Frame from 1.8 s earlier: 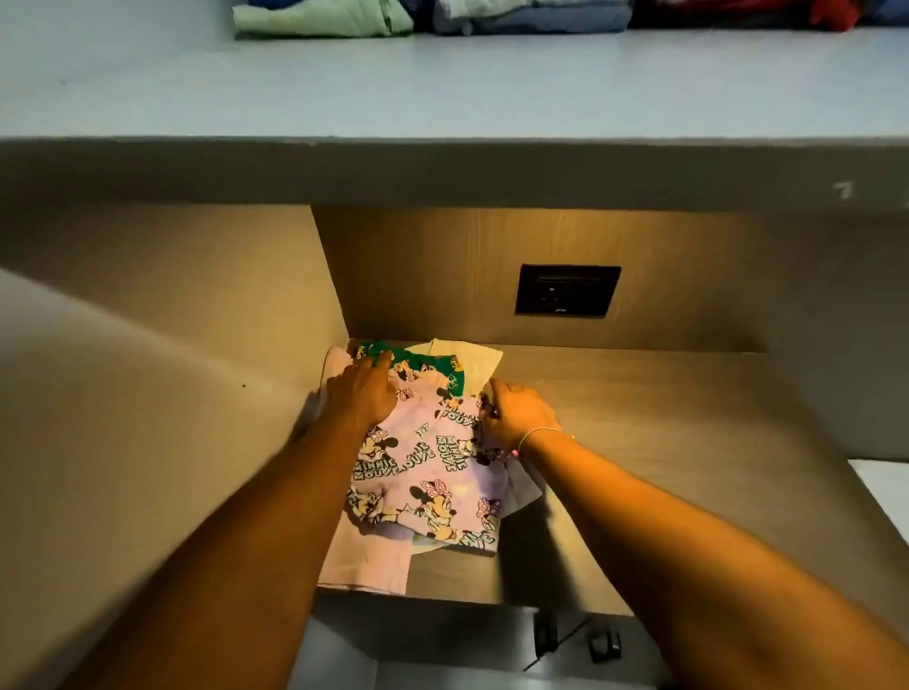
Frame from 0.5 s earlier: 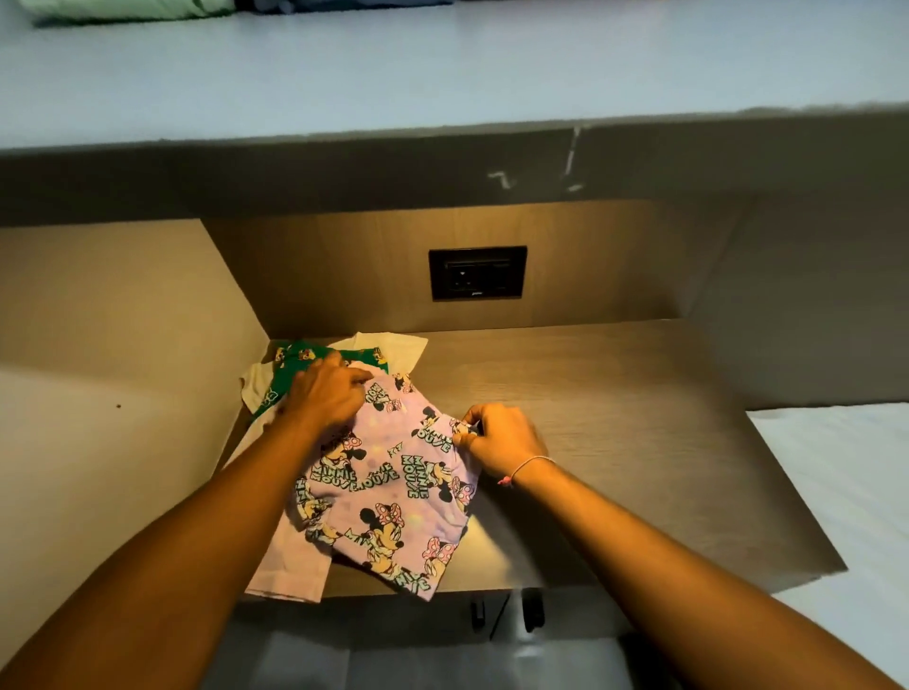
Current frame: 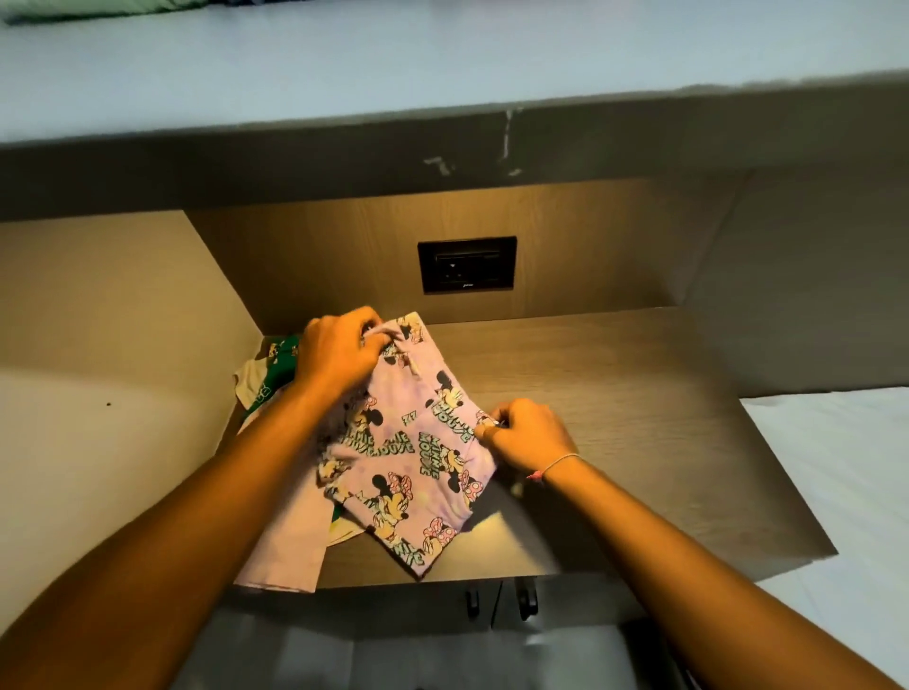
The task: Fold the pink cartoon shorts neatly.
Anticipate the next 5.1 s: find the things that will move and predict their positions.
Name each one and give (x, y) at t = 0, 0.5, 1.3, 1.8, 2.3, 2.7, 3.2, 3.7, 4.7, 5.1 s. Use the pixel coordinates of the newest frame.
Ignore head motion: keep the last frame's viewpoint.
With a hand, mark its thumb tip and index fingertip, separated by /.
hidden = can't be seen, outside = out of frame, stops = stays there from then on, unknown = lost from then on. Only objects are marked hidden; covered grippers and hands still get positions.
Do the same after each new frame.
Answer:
pink cartoon shorts: (406, 445) (577, 447) (572, 465) (589, 470) (587, 468) (576, 464) (583, 490) (569, 474) (709, 458) (754, 485)
left hand: (388, 332)/(379, 334) (588, 365)/(582, 329) (528, 601)/(545, 544) (553, 412)/(544, 410) (566, 479)/(556, 432) (547, 511)/(567, 451) (548, 534)/(555, 514) (540, 450)/(518, 443) (677, 453)/(661, 444) (742, 505)/(703, 427)
right hand: (476, 430)/(490, 440) (661, 461)/(671, 453) (623, 590)/(612, 526) (651, 448)/(648, 427) (636, 517)/(622, 476) (622, 568)/(607, 487) (632, 547)/(625, 525) (588, 465)/(600, 442) (709, 464)/(726, 466) (746, 483)/(783, 434)

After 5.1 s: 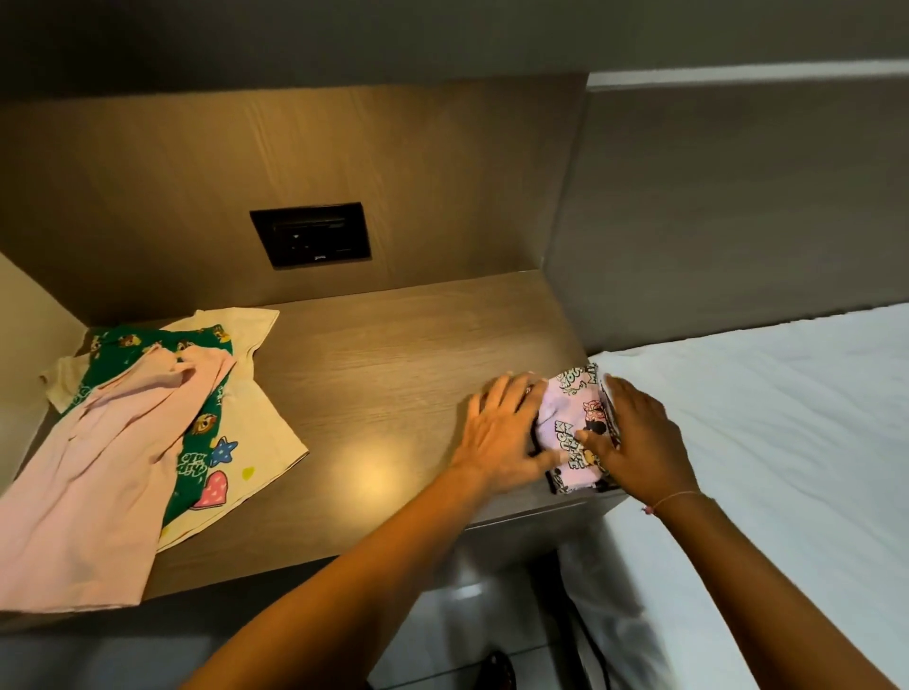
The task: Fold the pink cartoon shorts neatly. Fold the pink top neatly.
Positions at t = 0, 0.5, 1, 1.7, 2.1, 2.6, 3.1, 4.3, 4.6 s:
pink top with flower print: (102, 477) (102, 477) (102, 477) (37, 443) outside outside (259, 253) (370, 408) (376, 450)
left hand: (568, 450)/(541, 382) (516, 443)/(490, 383) (175, 501)/(100, 476) (85, 524)/(67, 520) outside outside (131, 190)/(157, 197) (308, 532)/(307, 462) (285, 572)/(293, 563)
right hand: (577, 429)/(610, 381) (567, 415)/(582, 368) (208, 447)/(202, 396) (170, 399)/(146, 372) (97, 456)/(70, 420) (213, 314)/(190, 312) (423, 201)/(412, 201) (455, 509)/(447, 454) (506, 543)/(485, 519)

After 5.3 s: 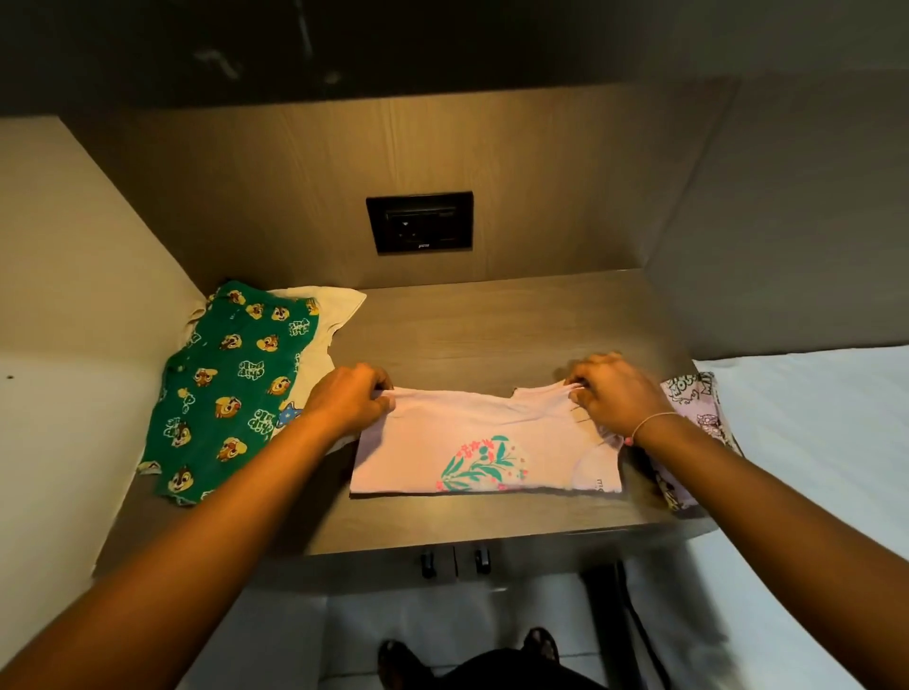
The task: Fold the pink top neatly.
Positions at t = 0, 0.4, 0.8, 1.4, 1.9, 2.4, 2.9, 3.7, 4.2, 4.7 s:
pink top with flower print: (486, 441) (487, 442) (485, 444) (489, 441) (479, 410) (469, 417) (464, 495) (458, 451) (458, 444) (478, 427)
left hand: (396, 399)/(390, 388) (403, 400)/(403, 386) (382, 442)/(391, 425) (458, 476)/(419, 422) (457, 376)/(473, 332) (447, 554)/(466, 486) (445, 539)/(450, 536) (457, 493)/(442, 418) (443, 451)/(419, 433) (455, 436)/(442, 421)
right hand: (575, 392)/(568, 381) (560, 400)/(553, 388) (594, 427)/(586, 413) (561, 479)/(550, 418) (504, 543)/(497, 489) (511, 547)/(490, 489) (510, 553)/(509, 526) (483, 464)/(478, 408) (475, 444)/(496, 426) (488, 437)/(504, 414)

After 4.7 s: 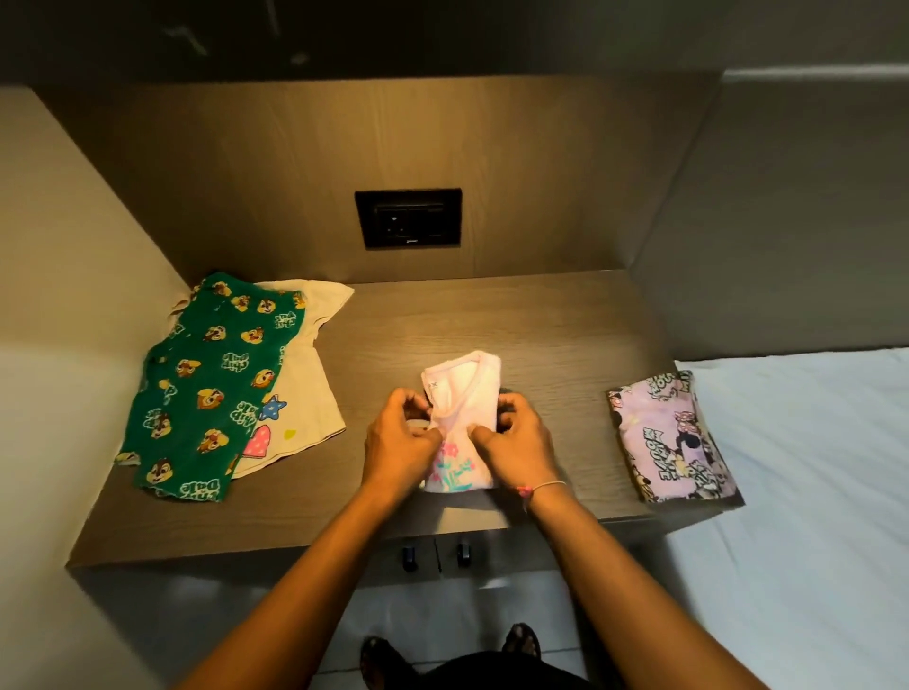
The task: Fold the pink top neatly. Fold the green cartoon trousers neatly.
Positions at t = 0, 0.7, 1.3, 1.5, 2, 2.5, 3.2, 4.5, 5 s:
pink top with flower print: (460, 420) (680, 434) stops
green cartoon trousers: (210, 384) (210, 384) (210, 384) (210, 384) (192, 378) (190, 377) (145, 369) (455, 428) (469, 433)
left hand: (439, 430)/(426, 414) (657, 458)/(632, 402) (496, 422)/(481, 373) (310, 437)/(275, 400) (174, 491)/(170, 466) (139, 475)/(141, 462) outside/(7, 413) (384, 427)/(389, 392) (409, 466)/(404, 409)
right hand: (471, 431)/(487, 408) (690, 436)/(726, 388) (597, 395)/(612, 347) (391, 421)/(391, 372) (246, 418)/(250, 398) (265, 400)/(246, 391) (265, 274)/(256, 271) (495, 444)/(508, 397) (493, 374)/(510, 350)

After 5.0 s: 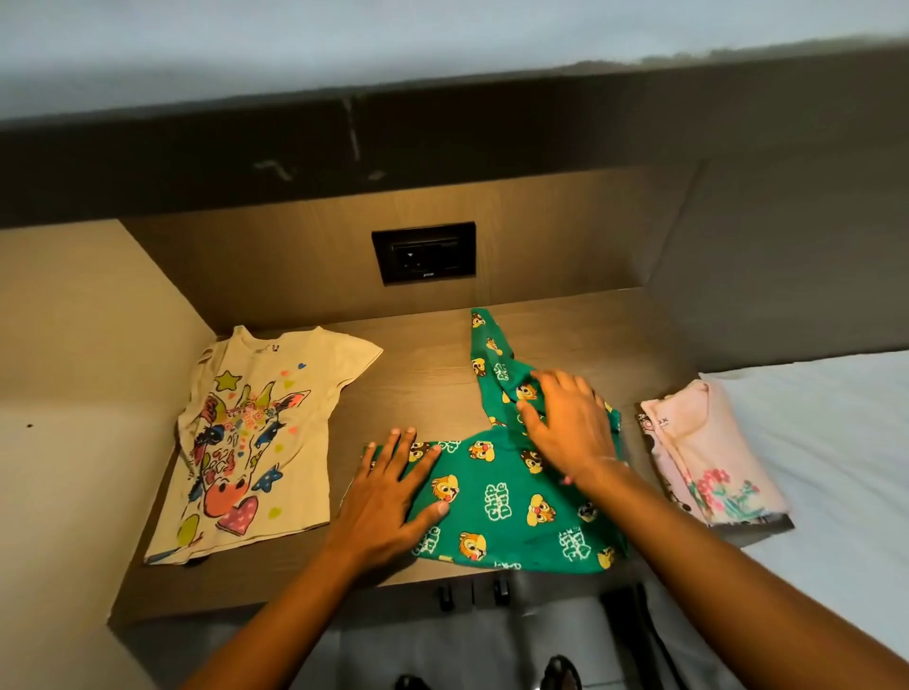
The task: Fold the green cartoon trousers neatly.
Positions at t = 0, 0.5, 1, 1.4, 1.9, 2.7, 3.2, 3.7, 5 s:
green cartoon trousers: (500, 462) (482, 477) (487, 466) (484, 460) (489, 460) (502, 473) (512, 463) (521, 447) (490, 494)
left hand: (443, 500)/(433, 442) (436, 396)/(445, 333) (428, 393)/(422, 381) (450, 410)/(430, 368) (439, 423)/(418, 367) (398, 596)/(399, 579) (430, 395)/(423, 392) (497, 449)/(463, 406) (467, 477)/(463, 472)
right hand: (519, 401)/(533, 376) (497, 382)/(474, 376) (508, 368)/(497, 358) (516, 410)/(530, 373) (541, 436)/(546, 385) (596, 565)/(583, 550) (603, 463)/(606, 453) (580, 501)/(579, 450) (527, 483)/(529, 476)

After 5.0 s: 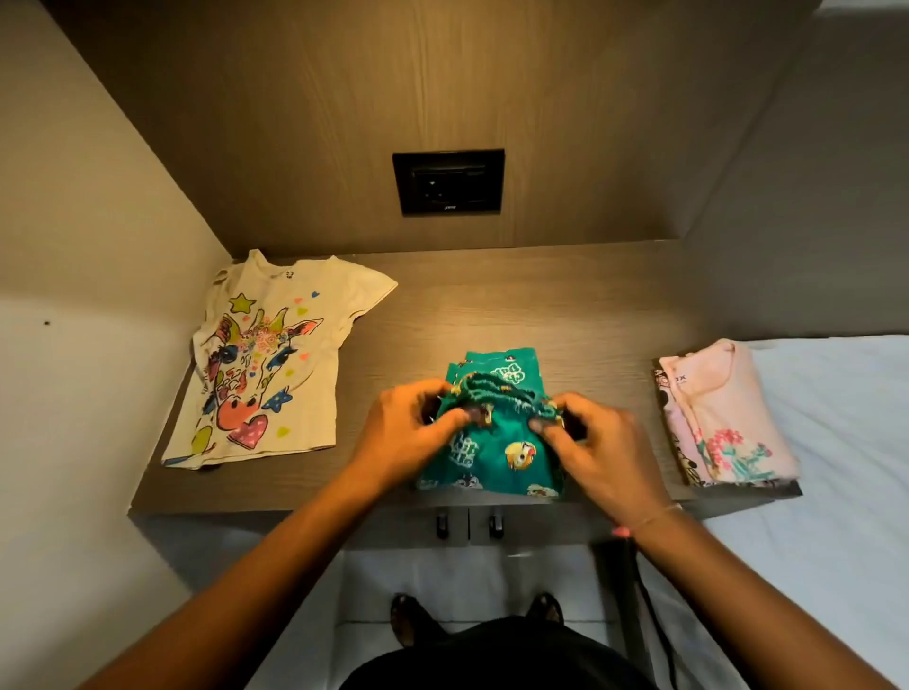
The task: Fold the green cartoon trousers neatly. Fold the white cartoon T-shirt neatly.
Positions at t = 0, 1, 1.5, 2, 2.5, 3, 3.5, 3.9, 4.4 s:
green cartoon trousers: (494, 427) (485, 403) (494, 397) (669, 381) (713, 411) stops
white cartoon giraffe T-shirt: (266, 360) (266, 360) (266, 360) (266, 360) (266, 360) (266, 360) (266, 360) (342, 371) (405, 412)
left hand: (473, 411)/(469, 407) (463, 396)/(439, 382) (468, 391)/(462, 374) (628, 392)/(622, 332) (705, 459)/(680, 373) (479, 393)/(451, 342) (285, 463)/(272, 423) (297, 490)/(284, 429) (276, 474)/(291, 458)
right hand: (533, 422)/(536, 417) (501, 411)/(532, 382) (522, 403)/(528, 384) (694, 378)/(739, 320) (736, 409)/(742, 359) (595, 386)/(604, 322) (345, 358)/(333, 322) (422, 461)/(413, 396) (508, 505)/(491, 487)

